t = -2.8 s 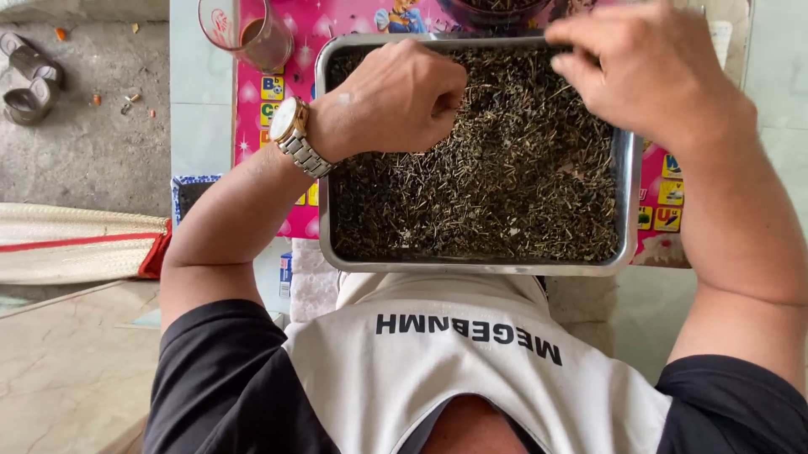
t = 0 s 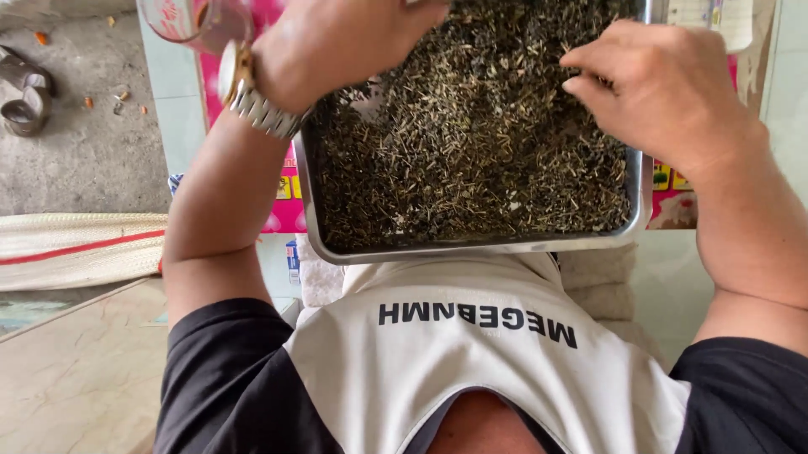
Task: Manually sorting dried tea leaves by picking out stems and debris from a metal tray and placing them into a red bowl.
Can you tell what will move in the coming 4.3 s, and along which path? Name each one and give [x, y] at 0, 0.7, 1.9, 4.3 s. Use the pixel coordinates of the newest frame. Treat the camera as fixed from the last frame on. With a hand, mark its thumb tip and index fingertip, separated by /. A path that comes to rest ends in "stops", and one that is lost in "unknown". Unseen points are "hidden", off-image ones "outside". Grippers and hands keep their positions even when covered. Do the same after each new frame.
left hand: [430, 30]/[425, 45] [397, 150]/[378, 150] [404, 103]/[405, 116] [358, 48]/[327, 20]
right hand: [568, 76]/[566, 61] [525, 89]/[548, 89] unknown

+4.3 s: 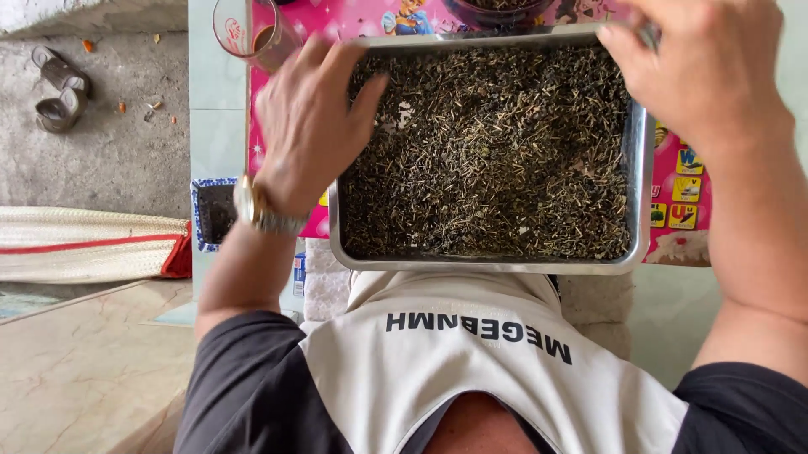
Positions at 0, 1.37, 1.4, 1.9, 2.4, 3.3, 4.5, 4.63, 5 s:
left hand: [387, 78]/[362, 52] [356, 135]/[324, 96] [357, 135]/[325, 95] [359, 136]/[326, 93] [358, 138]/[328, 93] [436, 206]/[422, 196] [394, 110]/[397, 111] [402, 98]/[404, 102] outside
right hand: [616, 39]/[626, 16] [690, 52]/[691, 38] [688, 53]/[691, 45] [699, 46]/[700, 47] [720, 19]/[742, 49] [521, 149]/[518, 131] [435, 109]/[453, 105] [453, 117]/[487, 101] [519, 32]/outside

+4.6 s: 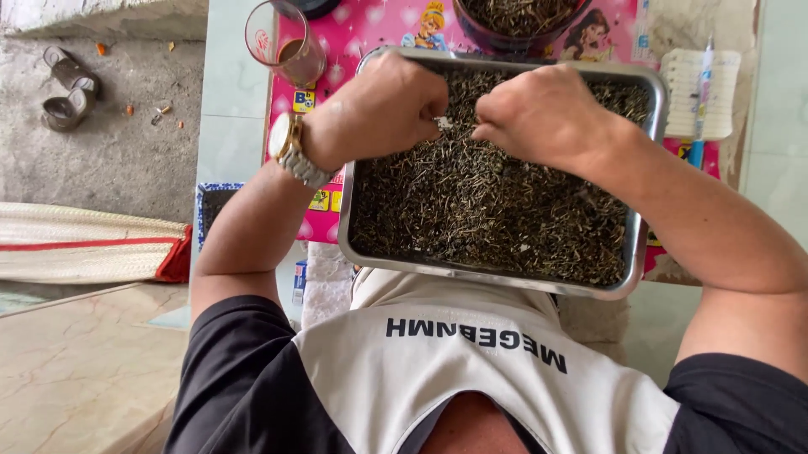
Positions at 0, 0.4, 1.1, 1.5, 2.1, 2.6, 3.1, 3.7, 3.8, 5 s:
left hand: [425, 118]/[427, 121] [503, 6]/[507, 0] [459, 178]/[482, 106] [458, 143]/[445, 151] [464, 157]/[462, 157] [472, 127]/[461, 139] [498, 123]/[494, 86] [424, 121]/[416, 124] [423, 108]/[419, 122] [461, 63]/[462, 75]
right hand: [470, 140]/[503, 127] [539, 66]/[532, 31] [533, 179]/[517, 93] [522, 156]/[523, 145] [524, 152]/[525, 148] [501, 172]/[499, 154] [505, 229]/[504, 165] [542, 141]/[533, 121] [521, 140]/[517, 134] [524, 53]/[532, 55]

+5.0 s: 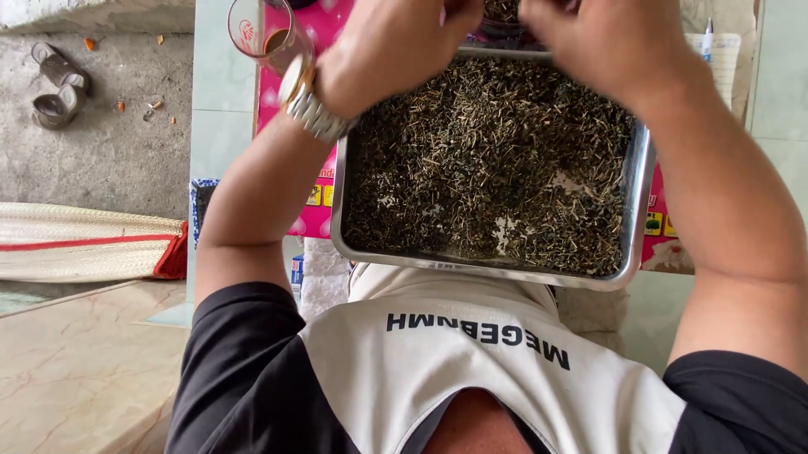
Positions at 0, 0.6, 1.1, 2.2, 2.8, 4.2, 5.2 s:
left hand: [455, 45]/[456, 58] [447, 78]/[449, 82] [436, 81]/[445, 94] [462, 100]/[451, 120] [450, 145]/[457, 114] [442, 100]/[451, 104] [464, 52]/[470, 70]
right hand: [521, 33]/[529, 35] [478, 128]/[477, 97] [528, 139]/[527, 117] [530, 176]/[528, 125] [542, 141]/[503, 116] [496, 117]/[501, 115] [514, 114]/[514, 110]

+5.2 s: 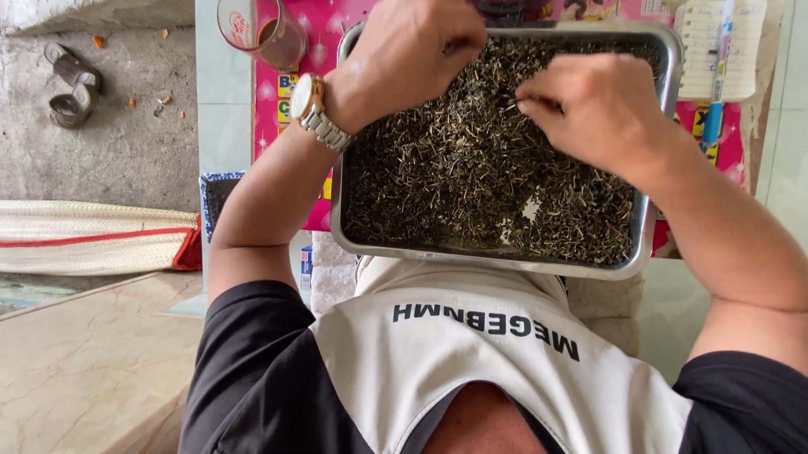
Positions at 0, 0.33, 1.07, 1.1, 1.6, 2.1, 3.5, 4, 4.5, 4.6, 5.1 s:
drinking glass with coffee: [263, 30] [263, 30] [263, 30] [263, 30] [263, 30] [265, 22] [476, 425] [352, 186] outside [270, 13] [244, 17]
left hand: [462, 38]/[469, 56] [454, 158]/[447, 159] [389, 60]/[391, 74] [399, 67]/[394, 75] [285, 34]/outside [295, 33]/outside outside [391, 244]/[329, 89] [304, 30]/outside [308, 38]/outside [350, 45]/[299, 1]
right hand: [517, 101]/[518, 97] [493, 87]/[502, 92] unknown

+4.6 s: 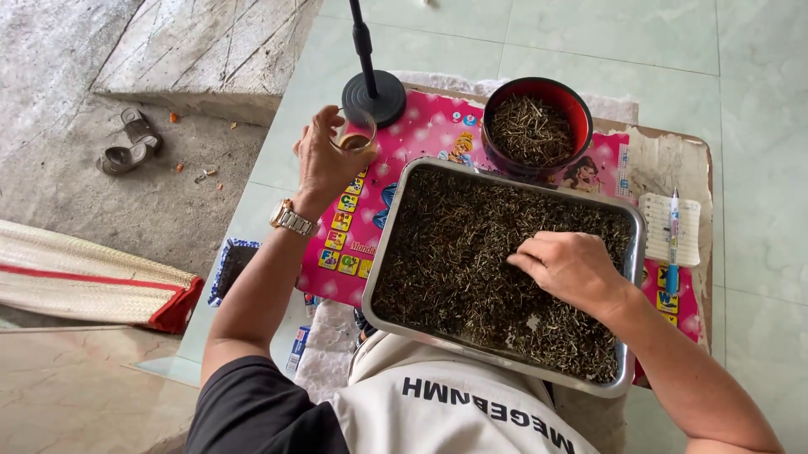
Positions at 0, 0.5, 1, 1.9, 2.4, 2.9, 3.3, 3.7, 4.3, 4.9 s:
left hand: [372, 155]/[334, 107] [412, 167]/[389, 134] [481, 235]/[475, 224] [462, 254]/[456, 254] [490, 192]/[479, 200] [447, 207]/[443, 198] [447, 250]/[445, 230] [447, 278]/[462, 253] [466, 177]/[458, 186] [480, 211]/[480, 212]
right hand: [514, 253]/[518, 254] [510, 245]/[511, 243] [505, 251]/[507, 245] [505, 255]/[506, 255] [500, 265]/[501, 262] [509, 256]/[512, 256] [536, 173]/[536, 170] [483, 310]/[487, 280] [531, 215]/[533, 204] [521, 215]/[523, 216]

